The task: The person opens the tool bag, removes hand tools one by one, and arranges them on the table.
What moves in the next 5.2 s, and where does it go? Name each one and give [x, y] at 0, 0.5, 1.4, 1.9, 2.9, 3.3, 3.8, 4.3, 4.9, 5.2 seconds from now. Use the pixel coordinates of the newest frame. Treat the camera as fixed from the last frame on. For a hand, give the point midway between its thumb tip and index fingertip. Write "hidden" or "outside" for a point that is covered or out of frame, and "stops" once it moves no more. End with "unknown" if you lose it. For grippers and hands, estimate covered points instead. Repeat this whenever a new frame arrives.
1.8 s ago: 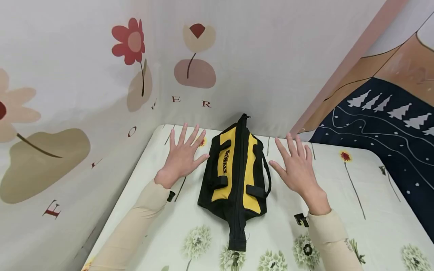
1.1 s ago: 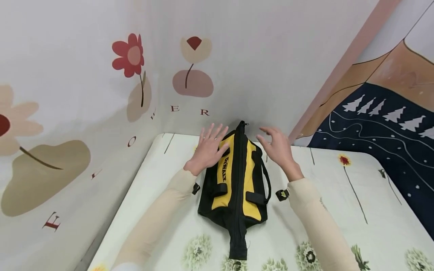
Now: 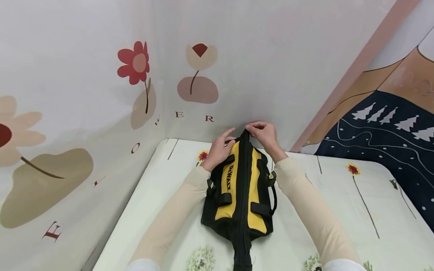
left hand: [229, 134] [229, 135] [227, 132] [227, 131] [226, 132] [235, 146] [234, 170] [218, 169] [206, 167] [207, 168]
right hand: [241, 127] [242, 130] [241, 142] [240, 186] [245, 217] [254, 184] [242, 186] [262, 190] [274, 188] [271, 186]

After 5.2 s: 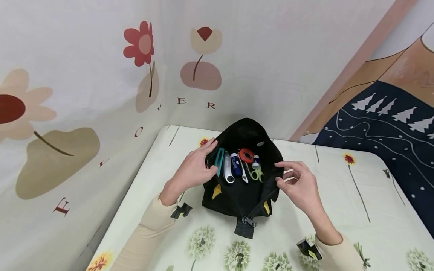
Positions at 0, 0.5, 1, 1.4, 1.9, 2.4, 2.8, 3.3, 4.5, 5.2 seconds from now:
right hand: [271, 173] [269, 151] [246, 132] [235, 138] [230, 149] [224, 160] [228, 162] [229, 164] [229, 167] [229, 168]

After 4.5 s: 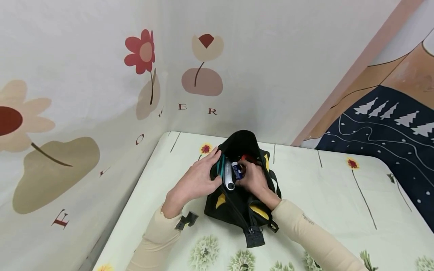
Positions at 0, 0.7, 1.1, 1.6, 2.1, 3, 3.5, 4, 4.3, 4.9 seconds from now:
blue and white glue stick: [237, 170] [238, 171] [238, 168] [240, 164] [244, 163] [275, 157] [298, 157] [298, 159] [301, 159] [298, 165]
right hand: [231, 173] [231, 174] [232, 171] [234, 166] [237, 164] [272, 160] [295, 157] [294, 157] [295, 156] [293, 159]

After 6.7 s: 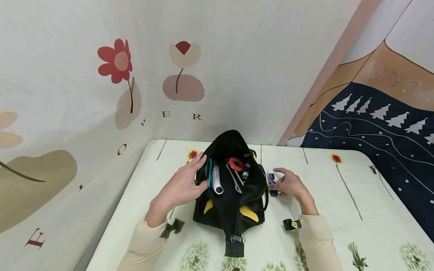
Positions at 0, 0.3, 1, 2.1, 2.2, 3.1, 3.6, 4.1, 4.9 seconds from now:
right hand: [266, 179] [267, 176] [276, 158] [226, 152] [224, 153] [213, 170] [210, 175] stops

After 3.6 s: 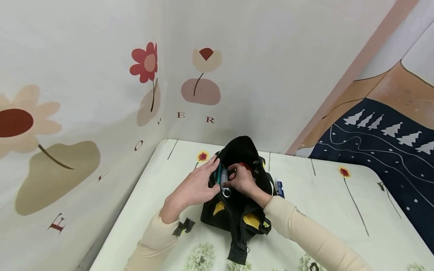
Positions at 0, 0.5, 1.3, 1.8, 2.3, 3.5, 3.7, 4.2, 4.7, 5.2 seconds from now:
silver folding utility knife: [224, 181] [225, 181] [225, 180] [227, 178] [233, 174] [235, 169] [236, 169] [237, 168] [241, 168] [256, 167]
right hand: [219, 177] [218, 180] [218, 180] [221, 179] [226, 176] [228, 174] [229, 173] [230, 173] [235, 174] [250, 173]

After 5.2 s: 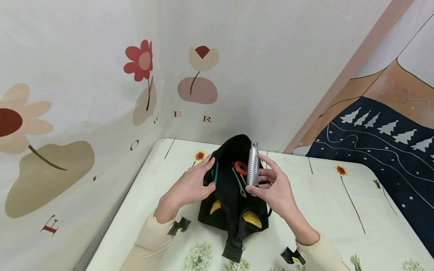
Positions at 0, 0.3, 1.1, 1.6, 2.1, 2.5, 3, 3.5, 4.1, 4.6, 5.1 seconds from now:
silver folding utility knife: [253, 166] [264, 169] [287, 177] [293, 183] [293, 188] [291, 192] stops
right hand: [248, 172] [259, 174] [282, 182] [288, 186] [288, 192] [287, 195] [284, 196] [284, 196] [285, 195] [283, 182] [279, 170]

